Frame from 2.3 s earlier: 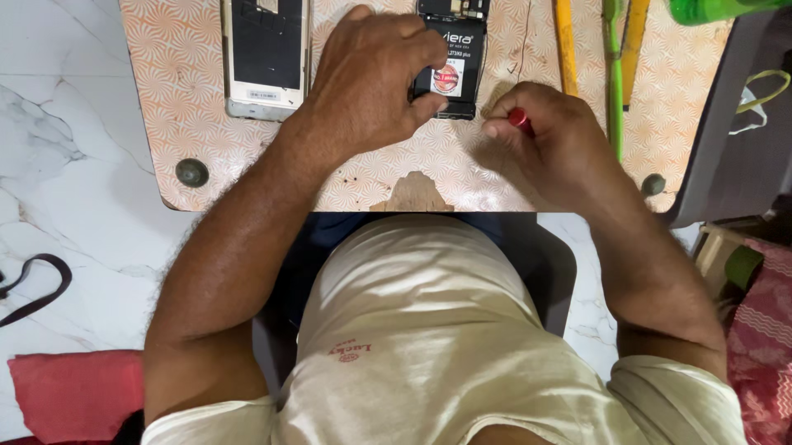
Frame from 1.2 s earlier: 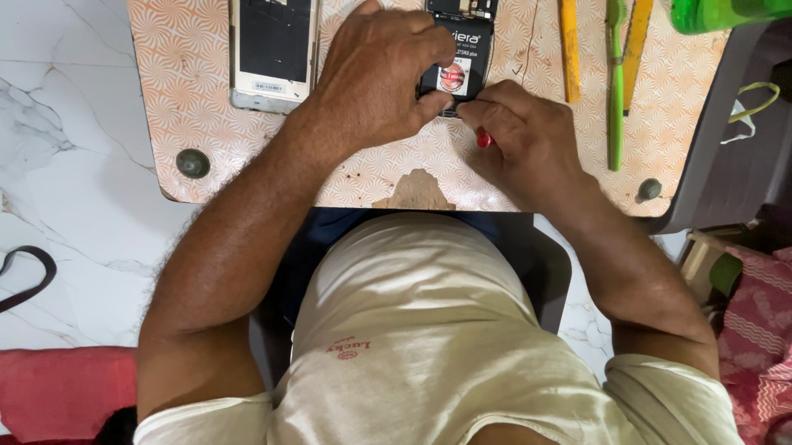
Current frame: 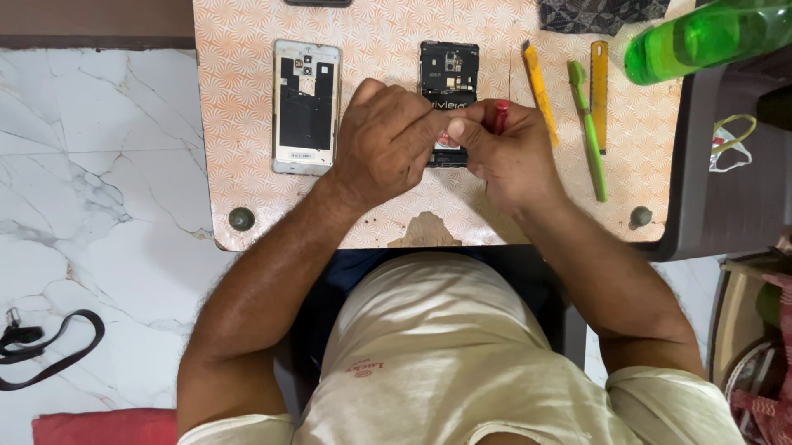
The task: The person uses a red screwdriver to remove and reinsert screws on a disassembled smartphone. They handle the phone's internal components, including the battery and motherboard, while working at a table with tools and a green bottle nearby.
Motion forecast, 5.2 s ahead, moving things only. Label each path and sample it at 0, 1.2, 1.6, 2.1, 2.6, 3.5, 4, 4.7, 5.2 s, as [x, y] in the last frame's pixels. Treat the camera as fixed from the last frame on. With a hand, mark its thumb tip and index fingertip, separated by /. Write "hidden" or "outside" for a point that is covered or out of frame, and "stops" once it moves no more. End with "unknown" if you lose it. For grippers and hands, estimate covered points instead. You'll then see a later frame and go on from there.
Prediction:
red screwdriver: [500, 117] [492, 135] [509, 123] [502, 141] [444, 174] [470, 233] [522, 221] [477, 178] [612, 149]
small black phone speaker module: [448, 158] [448, 158] [448, 158] [448, 158] [434, 161] [450, 185] [500, 170] [453, 110] [459, 114]
left hand: [438, 118]/[448, 116] [425, 144]/[434, 146] [430, 140]/[435, 145] [426, 137]/[430, 144] [417, 126]/[424, 135] [419, 131]/[420, 141] [397, 149]/[402, 158] [439, 126]/[447, 91] [434, 124]/[448, 94]
right hand: [454, 119]/[453, 124] [468, 137]/[472, 136] [499, 121]/[497, 123] [477, 158]/[478, 161] [445, 176]/[433, 153] [453, 212]/[449, 198] [505, 192]/[513, 178] [452, 125]/[465, 117] [638, 111]/[577, 121]

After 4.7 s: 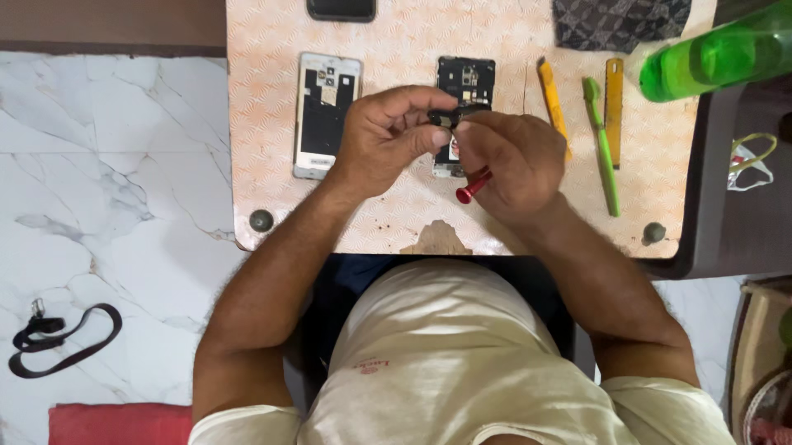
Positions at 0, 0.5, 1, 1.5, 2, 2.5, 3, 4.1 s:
red screwdriver: [478, 183] [606, 156] [527, 126] [527, 132] [523, 132] [501, 130] [519, 137] [503, 129]
small black phone speaker module: [455, 117] [462, 122] [471, 149] [471, 149] [469, 145] [466, 144] [461, 135] [463, 138]
left hand: [443, 133]/[452, 101] [439, 131]/[452, 103] [446, 152]/[465, 129] [445, 155]/[465, 128] [448, 149]/[466, 123] [445, 148]/[463, 122] [440, 138]/[458, 116] [439, 139]/[458, 116]
right hand: [455, 132]/[466, 124] [630, 119]/[573, 129] [506, 138]/[518, 122] [516, 144]/[527, 122] [509, 146]/[521, 133] [504, 137]/[514, 131] [523, 144]/[532, 132] [506, 136]/[516, 126]

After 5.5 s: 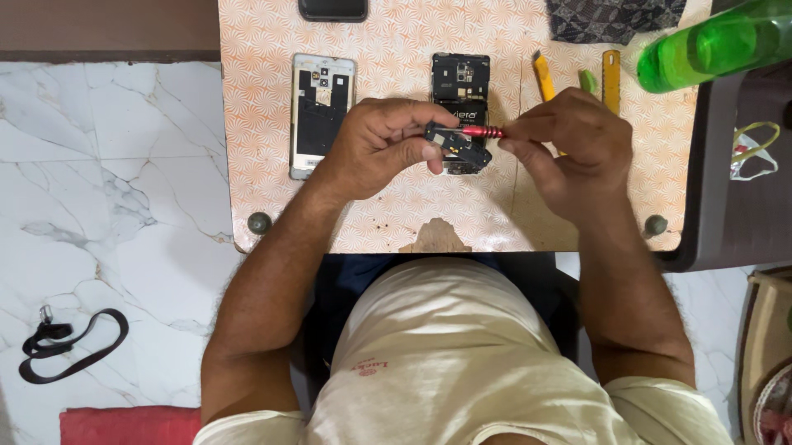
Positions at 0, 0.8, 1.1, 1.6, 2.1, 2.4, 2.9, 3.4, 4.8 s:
red screwdriver: [501, 132] [496, 106] [470, 111] [467, 110] [476, 131] [470, 121] [472, 114] [549, 117] [544, 145]
small black phone speaker module: [457, 145] [451, 135] [451, 135] [445, 125] [440, 118] [437, 117] [433, 122] [433, 123] [454, 183]
left hand: [434, 149]/[452, 123] [433, 143]/[448, 122] [436, 141]/[453, 118] [435, 133]/[443, 122] [426, 118]/[430, 110] [423, 119]/[428, 113] [415, 120]/[422, 119] [418, 121]/[419, 122] [430, 180]/[436, 193]
right hand: [501, 138]/[513, 134] [464, 157]/[481, 124] [441, 154]/[465, 126] [453, 130]/[464, 122] [495, 133]/[493, 123] [489, 128]/[488, 119] [487, 119]/[484, 113] [560, 124]/[554, 113] [474, 206]/[494, 164]

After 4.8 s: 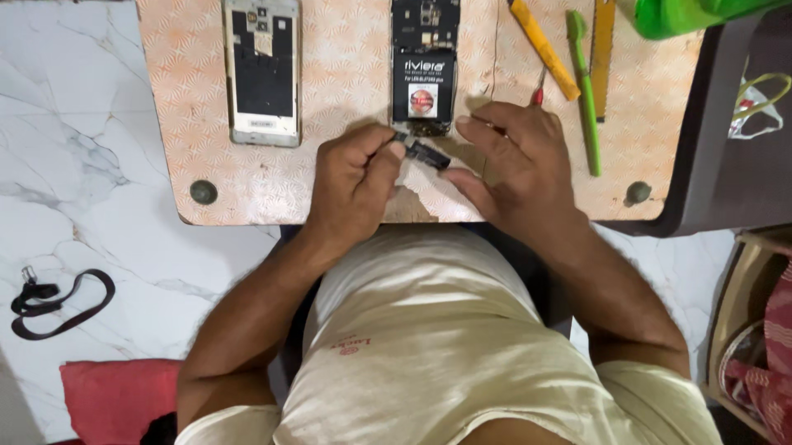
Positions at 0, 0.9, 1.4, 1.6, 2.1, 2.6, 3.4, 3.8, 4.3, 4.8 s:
opened black smartphone with battery: [423, 67] [423, 67] [419, 73] [420, 74] [425, 72] [424, 72] [423, 65] [416, 64] [427, 72] [443, 67]
small black phone speaker module: [423, 151] [479, 108] [431, 130] [427, 131] [431, 132] [429, 131] [427, 127] [423, 131] [423, 131] [432, 138]
left hand: [394, 148]/[402, 162] [397, 124]/[394, 109] [374, 122]/[391, 109] [380, 130]/[390, 117] [403, 145]/[401, 132] [401, 143]/[400, 129] [408, 150]/[400, 119] [403, 136]/[400, 136] [399, 137]/[400, 142] [400, 102]/[385, 28]
right hand: [447, 177]/[468, 129] [479, 128]/[495, 97] [447, 149]/[445, 122] [445, 150]/[444, 124] [442, 148]/[446, 121] [439, 152]/[442, 123] [441, 142]/[446, 117] [419, 18]/outside [450, 43]/[459, 45] [457, 24]/[453, 21]

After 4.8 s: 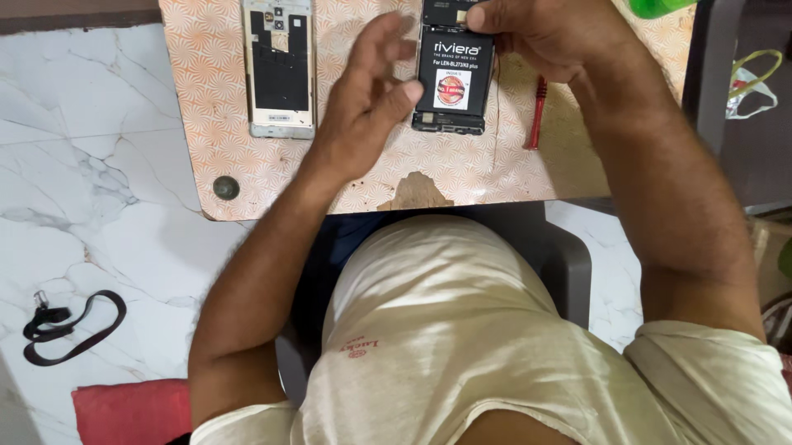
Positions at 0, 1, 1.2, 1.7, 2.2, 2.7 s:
red screwdriver: [537, 109] [537, 109] [537, 109] [537, 109] [537, 109] [562, 118]
opened black smartphone with battery: [455, 52] [424, 34] [428, 33] [429, 28] [427, 35] [425, 46]
small black phone speaker module: [448, 122] [440, 106] [452, 102] [456, 99] [443, 103] [439, 112]
left hand: [416, 88]/[397, 17] [410, 70]/[416, 20] [426, 105]/[418, 20] [432, 112]/[417, 11] [438, 109]/[422, 14] [423, 117]/[423, 39]
right hand: [467, 9]/[462, 7] [449, 121]/[467, 88] [457, 120]/[474, 88] [466, 118]/[500, 57] [461, 96]/[488, 59] [537, 105]/[551, 89]

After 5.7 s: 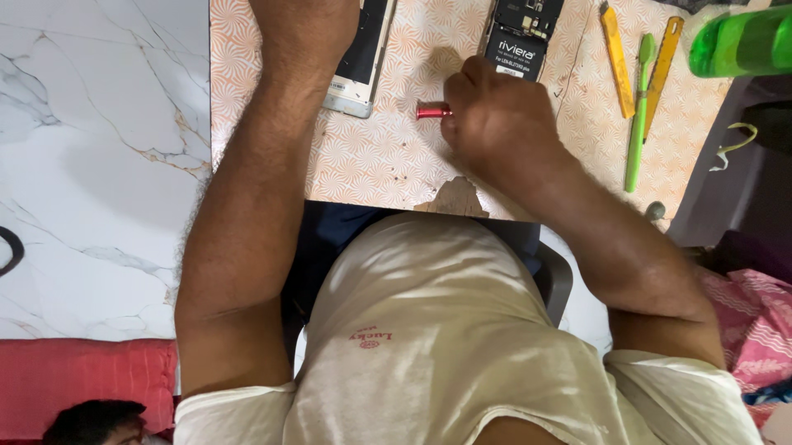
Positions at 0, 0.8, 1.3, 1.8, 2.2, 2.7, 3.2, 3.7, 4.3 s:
red screwdriver: [439, 112] [516, 124] [528, 134] [508, 136] [497, 136] [500, 145] [496, 145] [491, 146] [506, 141]
opened black smartphone with battery: [517, 49] [517, 49] [511, 60] stops
right hand: [449, 119]/[457, 100] [511, 135]/[517, 120] [518, 142]/[526, 129] [494, 145]/[508, 130] [486, 148]/[499, 126] [487, 145]/[503, 128] [487, 144]/[499, 122] [481, 147]/[498, 127] [496, 135]/[508, 125]

